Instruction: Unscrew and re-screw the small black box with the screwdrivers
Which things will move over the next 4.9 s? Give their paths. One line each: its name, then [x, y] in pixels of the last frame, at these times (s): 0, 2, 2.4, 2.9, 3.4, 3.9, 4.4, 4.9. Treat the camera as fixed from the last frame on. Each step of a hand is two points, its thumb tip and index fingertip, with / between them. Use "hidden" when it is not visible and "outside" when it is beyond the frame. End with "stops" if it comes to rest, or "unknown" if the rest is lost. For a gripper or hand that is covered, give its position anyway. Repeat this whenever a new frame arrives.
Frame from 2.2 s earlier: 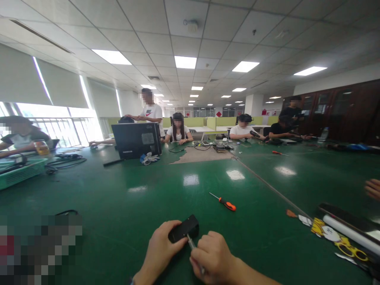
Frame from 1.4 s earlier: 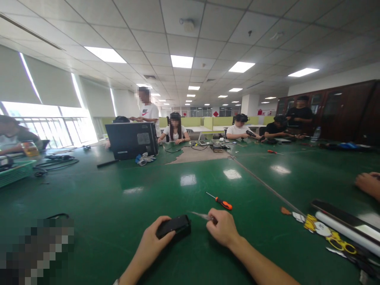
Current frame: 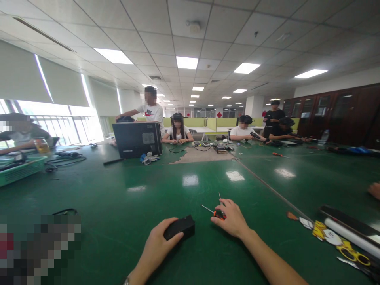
small black box: [180, 229] hidden hidden hidden [145, 246] [192, 241] stops
orange and black screwdriver: [216, 214] [215, 211] [215, 211] [216, 210] [221, 200] [219, 208] [206, 226] [204, 223]
right hand: [214, 218]/[216, 210] [215, 214]/[215, 215] [215, 213]/[214, 215] [214, 212]/[214, 213] [221, 204]/[217, 202] [219, 208]/[216, 213] [209, 223]/[211, 231] [213, 218]/[211, 227]

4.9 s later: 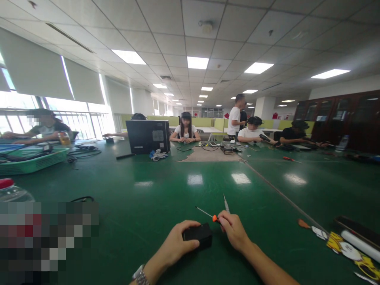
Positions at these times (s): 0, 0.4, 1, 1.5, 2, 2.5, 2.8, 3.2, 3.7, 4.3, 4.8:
orange and black screwdriver: [216, 219] [218, 209] [219, 207] [219, 207] [219, 208] [219, 209] stops
right hand: [220, 217]/[217, 226] [222, 214]/[217, 211] [223, 213]/[223, 211] [224, 212]/[223, 210] [224, 212]/[223, 211] [224, 212]/[223, 212] [224, 213]/[223, 213] [224, 213]/[222, 213] [223, 213]/[224, 211] [226, 210]/[227, 208] [227, 209]/[228, 206]

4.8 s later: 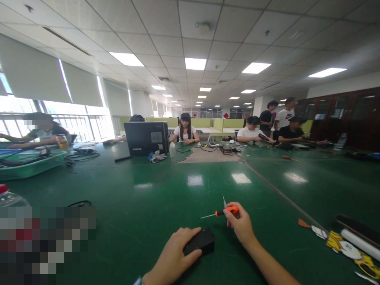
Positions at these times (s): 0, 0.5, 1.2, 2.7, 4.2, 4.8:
orange and black screwdriver: [220, 212] [228, 203] [213, 204] [205, 209] [208, 210] [203, 219]
right hand: [226, 210]/[227, 208] [233, 189]/[230, 189] [219, 184]/[213, 198] [202, 190]/[201, 191] [205, 188]/[203, 192] [201, 200]/[198, 208]

